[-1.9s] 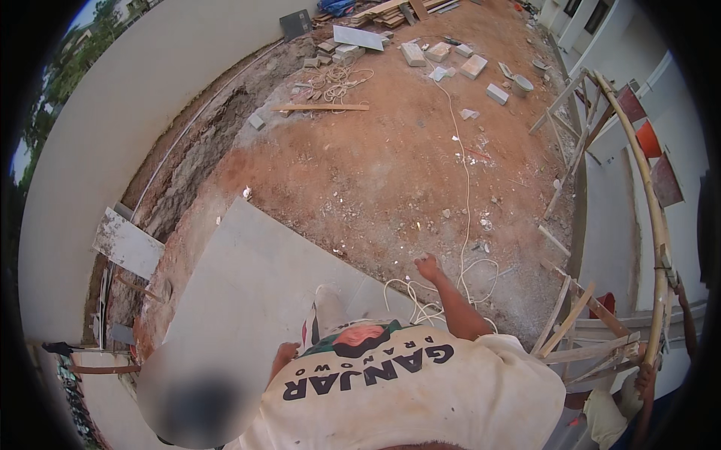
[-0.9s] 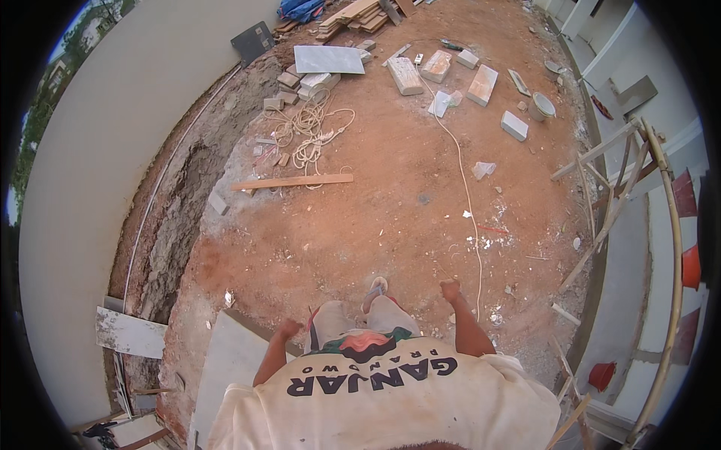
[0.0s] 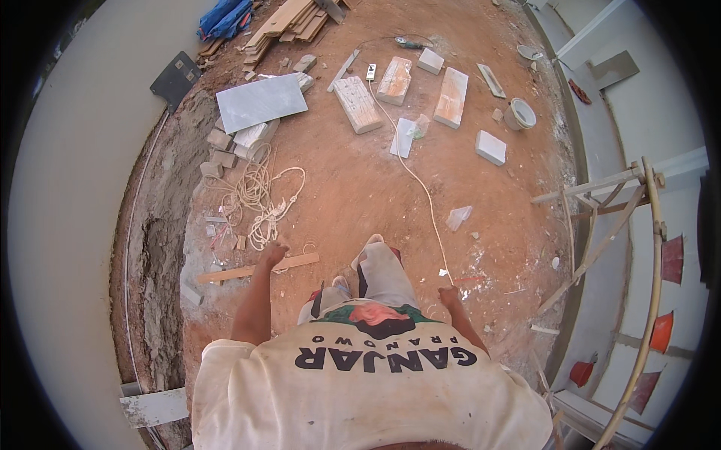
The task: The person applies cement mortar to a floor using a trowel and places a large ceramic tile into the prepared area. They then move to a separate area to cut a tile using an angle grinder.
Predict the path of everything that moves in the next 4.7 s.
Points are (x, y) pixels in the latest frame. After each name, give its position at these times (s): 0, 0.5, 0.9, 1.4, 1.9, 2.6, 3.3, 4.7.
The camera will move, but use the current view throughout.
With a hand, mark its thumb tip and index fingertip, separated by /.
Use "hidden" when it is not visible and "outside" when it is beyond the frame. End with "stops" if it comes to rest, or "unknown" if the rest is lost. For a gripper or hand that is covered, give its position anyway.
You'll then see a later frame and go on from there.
teal angle grinder: (409, 44) (409, 44) (409, 44) (409, 44) (409, 44) (398, 56) (409, 40) (422, 134)
white power strip: (371, 72) (371, 72) (371, 72) (371, 72) (371, 72) (371, 72) (360, 51) (415, 146)
left hand: (280, 256)/(273, 257) (326, 194)/(316, 193) (339, 144)/(327, 153) (352, 107)/(337, 119) (375, 102)/(360, 117) (353, 75)/(354, 77) (358, 51)/(360, 54) (381, 127)/(381, 123)
right hand: (429, 294)/(440, 290) (425, 194)/(430, 195) (414, 112)/(416, 116) (433, 100)/(441, 103) (415, 64)/(417, 63) (403, 62)/(402, 57) (416, 57)/(425, 55) (425, 153)/(435, 153)

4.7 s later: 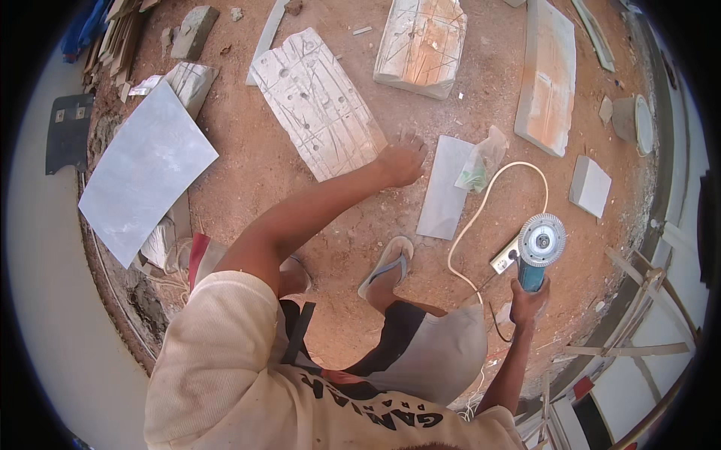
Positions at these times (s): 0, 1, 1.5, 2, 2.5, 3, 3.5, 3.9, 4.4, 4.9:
teal angle grinder: (533, 268) (464, 186) (478, 196) (465, 206) stops
large grey ceramic tile: (146, 169) (131, 186) (148, 172) (152, 167) (172, 175) (204, 186) (279, 148) (335, 131) (339, 121) (344, 119)
left hand: (425, 169)/(424, 149) (154, 186)/(162, 186) (160, 198)/(162, 192) (150, 202)/(151, 196) (154, 213)/(154, 206) (160, 224)/(163, 212) (208, 159)/(214, 142) (272, 117)/(276, 102) (283, 118)/(284, 112) (286, 116)/(288, 116)
right hand: (519, 281)/(539, 273) (462, 197)/(486, 189) (494, 198)/(516, 188) (473, 167)/(488, 153) (253, 98)/(280, 68) (274, 91)/(287, 93) (420, 114)/(417, 123) (448, 174)/(447, 175) (427, 186)/(431, 185) (504, 199)/(515, 201)

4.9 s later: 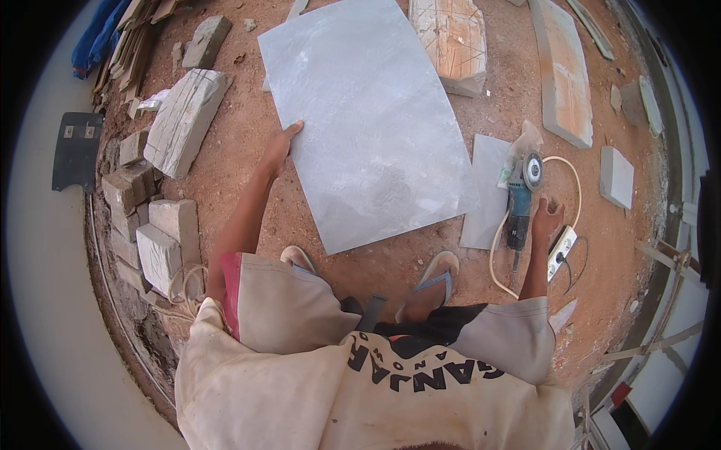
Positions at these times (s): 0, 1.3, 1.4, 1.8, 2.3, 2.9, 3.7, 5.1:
teal angle grinder: (522, 198) (548, 225) (548, 224) (540, 220) (531, 224) (526, 233) (511, 237) (508, 229)
large grey ceramic tile: (366, 121) (377, 133) stops
left hand: (300, 121)/(301, 125) (511, 305)/(513, 282) (510, 302)/(513, 283) (502, 290)/(499, 260) (495, 284)/(496, 264) (441, 253)/(449, 234) (382, 171)/(375, 110) (383, 171)/(375, 111)
right hand: (541, 196)/(551, 197) (540, 234)/(534, 218) (540, 234)/(527, 217) (530, 224)/(525, 213) (520, 231)/(523, 213) (511, 242)/(529, 218) (500, 252)/(518, 223) (498, 246)/(517, 217)

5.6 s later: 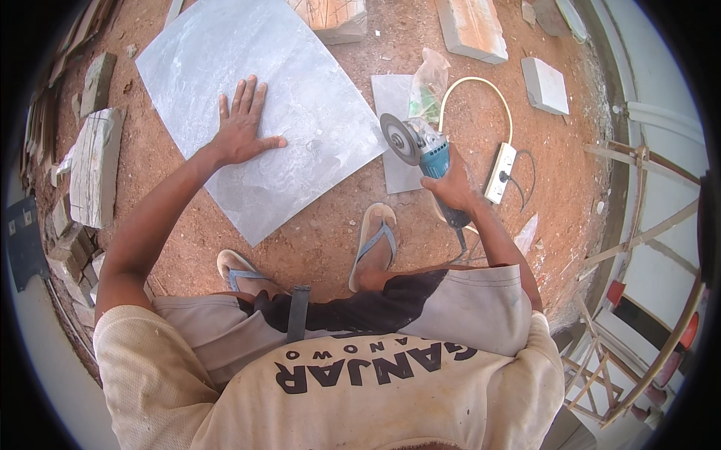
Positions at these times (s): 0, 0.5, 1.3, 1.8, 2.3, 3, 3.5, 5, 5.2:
teal angle grinder: (430, 159) (429, 152) (421, 137) (417, 130) (414, 124) (408, 115) (404, 109) (393, 95) (392, 92)
right hand: (426, 179)/(441, 146) (424, 173)/(441, 139) (416, 161)/(435, 126) (410, 152)/(436, 116) (407, 147)/(434, 110) unknown

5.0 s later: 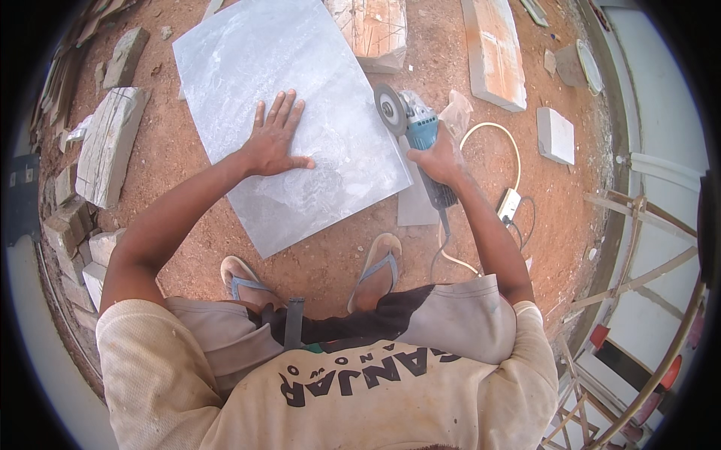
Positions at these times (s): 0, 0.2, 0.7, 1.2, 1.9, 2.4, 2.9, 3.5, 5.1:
teal angle grinder: (419, 133) (419, 130) (415, 122) (413, 118) (411, 115) (411, 117) (423, 145) (434, 168) (445, 206)
right hand: (412, 151)/(433, 128) (410, 150)/(432, 125) (407, 142)/(429, 114) (406, 139)/(430, 110) (404, 136)/(431, 107) (403, 137)/(428, 106) (411, 160)/(440, 143) (424, 189)/(451, 160) (438, 225)/(455, 194)

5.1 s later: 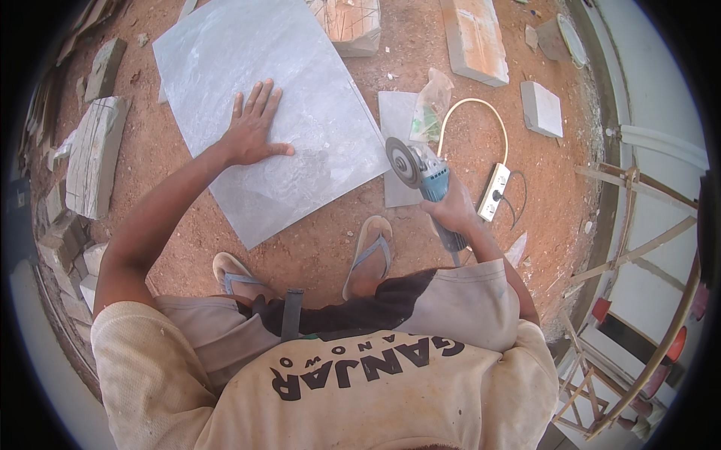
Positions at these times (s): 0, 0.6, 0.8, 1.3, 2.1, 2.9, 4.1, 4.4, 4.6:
teal angle grinder: (431, 183) (434, 196) (431, 189) (430, 185) (428, 182) (424, 178) (418, 169) (418, 162) (415, 153)
right hand: (426, 203)/(442, 171) (425, 212)/(445, 184) (422, 206)/(441, 176) (423, 204)/(439, 173) (425, 201)/(440, 170) (422, 196)/(437, 169) (415, 188)/(430, 158) (415, 181)/(433, 148) (412, 174)/(430, 143)

